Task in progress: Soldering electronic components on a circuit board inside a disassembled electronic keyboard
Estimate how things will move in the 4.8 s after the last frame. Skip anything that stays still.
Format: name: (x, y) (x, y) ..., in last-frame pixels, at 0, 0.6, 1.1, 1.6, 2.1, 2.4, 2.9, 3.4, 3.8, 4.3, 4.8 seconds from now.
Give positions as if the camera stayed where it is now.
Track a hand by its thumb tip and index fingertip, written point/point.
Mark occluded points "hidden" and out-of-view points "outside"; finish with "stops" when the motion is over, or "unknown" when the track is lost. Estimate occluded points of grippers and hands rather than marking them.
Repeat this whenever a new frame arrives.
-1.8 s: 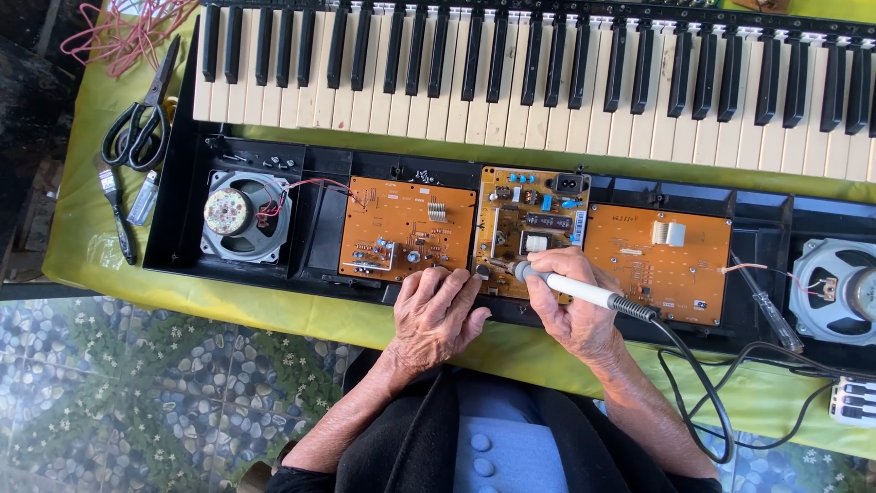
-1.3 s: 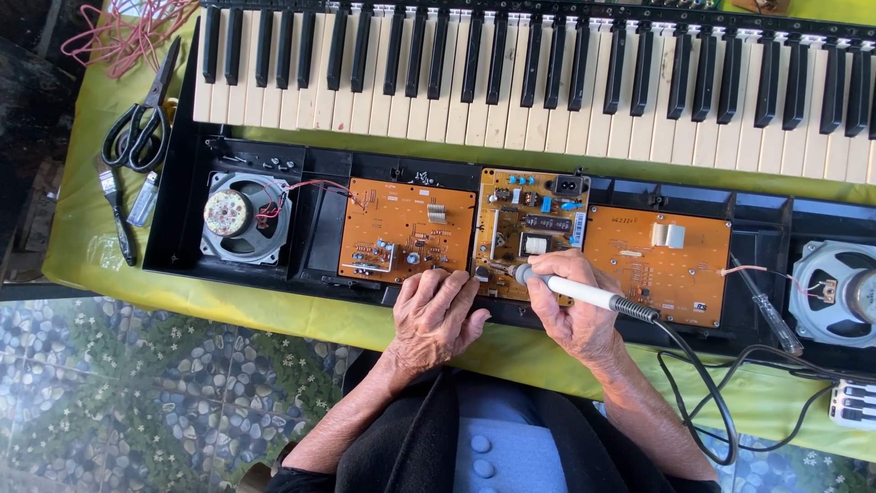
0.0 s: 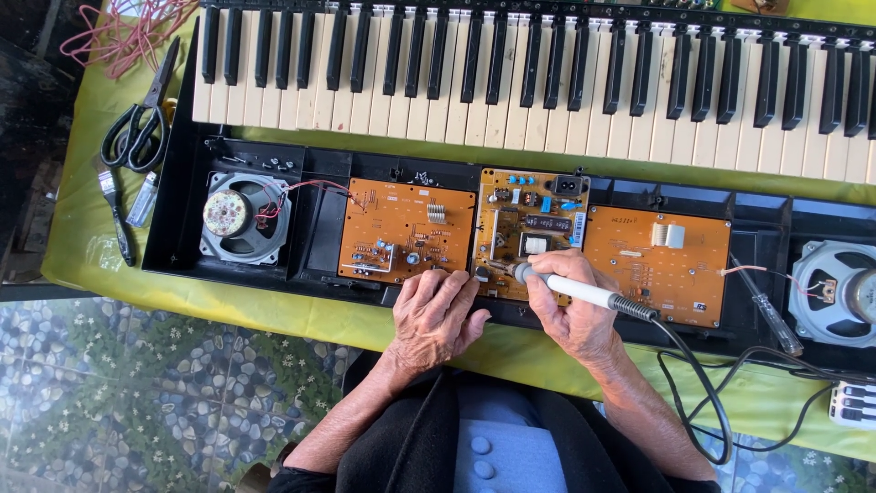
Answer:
white soldering iron: (568, 286) (567, 287) (561, 286) (556, 286) (552, 296) (543, 311) (564, 294) (570, 283) stops
right hand: (530, 272)/(536, 269) (530, 274)/(536, 270) (524, 272)/(533, 268) (519, 274)/(529, 269) (517, 281)/(526, 276) (507, 297)/(520, 293) (517, 272)/(532, 266) (519, 271)/(533, 263) (521, 273)/(534, 263) stops

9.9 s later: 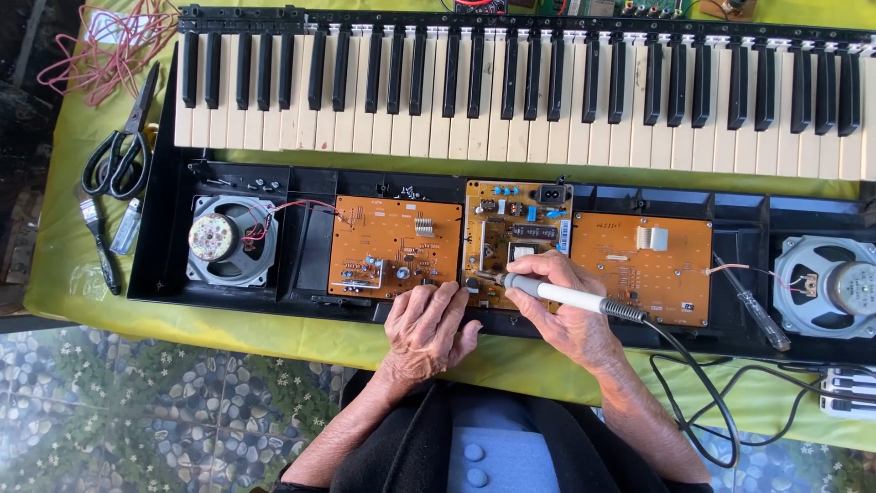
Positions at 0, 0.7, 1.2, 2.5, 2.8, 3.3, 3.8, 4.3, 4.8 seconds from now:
white soldering iron: (556, 293) (562, 292) (556, 292) (576, 279) (575, 279) (576, 278) (547, 274) (535, 275) (535, 276)
left hand: (477, 322)/(467, 291) (477, 322)/(467, 289) (477, 320)/(469, 283) (477, 321)/(467, 289) (477, 321)/(468, 288) (477, 321)/(467, 289) (427, 288)/(435, 303) (460, 285)/(463, 277) (464, 286)/(462, 283)
right hand: (510, 284)/(515, 267) (513, 283)/(523, 264) (510, 284)/(517, 265) (522, 278)/(533, 258) (522, 278)/(531, 260) (522, 278)/(531, 258) (504, 273)/(506, 251) (499, 275)/(497, 259) (501, 275)/(498, 261)

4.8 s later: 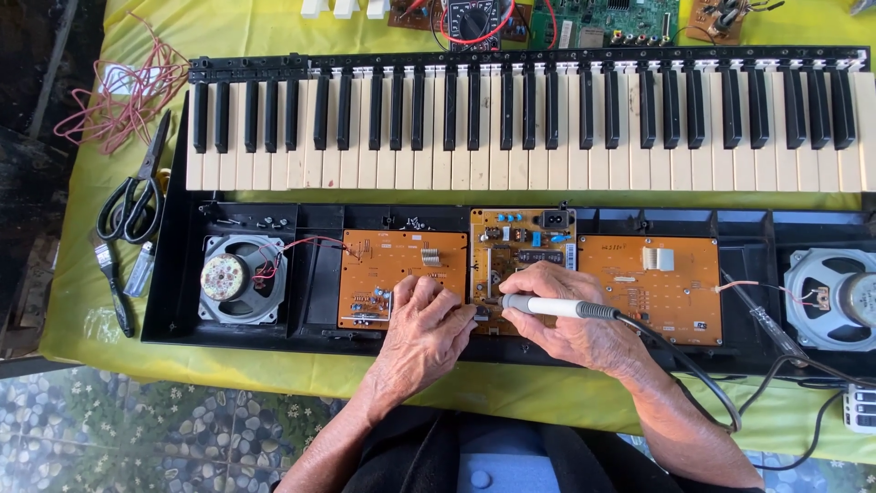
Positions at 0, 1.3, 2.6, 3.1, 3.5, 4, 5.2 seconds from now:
white soldering iron: (543, 305) (578, 301) (579, 306) (699, 266) (591, 218) (561, 201) (554, 201)
left hand: (473, 317)/(471, 314) (473, 320)/(469, 315) (475, 318)/(472, 311) (457, 253)/(473, 231) (462, 250)/(473, 231) (460, 246)/(469, 219) (467, 237)/(475, 219)
right hand: (509, 306)/(506, 292) (518, 293)/(533, 299) (520, 306)/(528, 300) (627, 267)/(631, 241) (541, 224)/(542, 206) (513, 212)/(516, 197) (507, 199)/(510, 193)

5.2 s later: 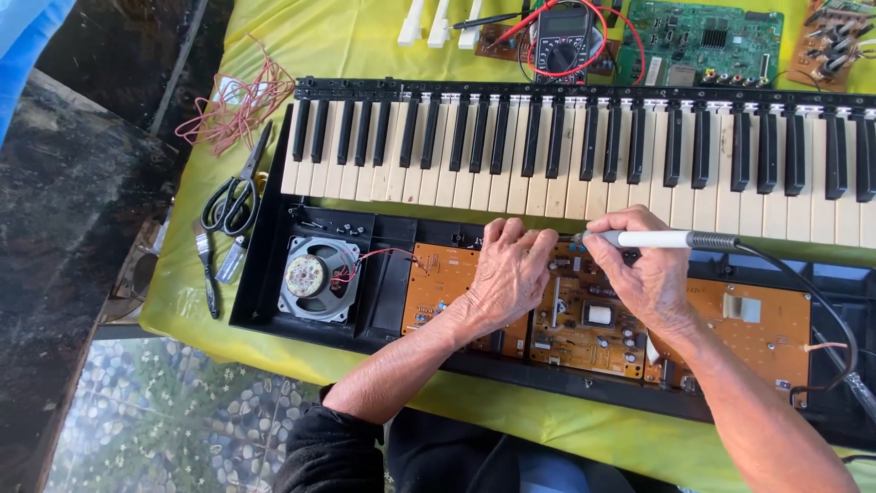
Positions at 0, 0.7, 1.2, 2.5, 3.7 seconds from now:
right hand: (587, 232)/(591, 226) (587, 234)/(595, 224) (590, 236)/(599, 222) (582, 241)/(591, 230) (601, 246)/(607, 237)

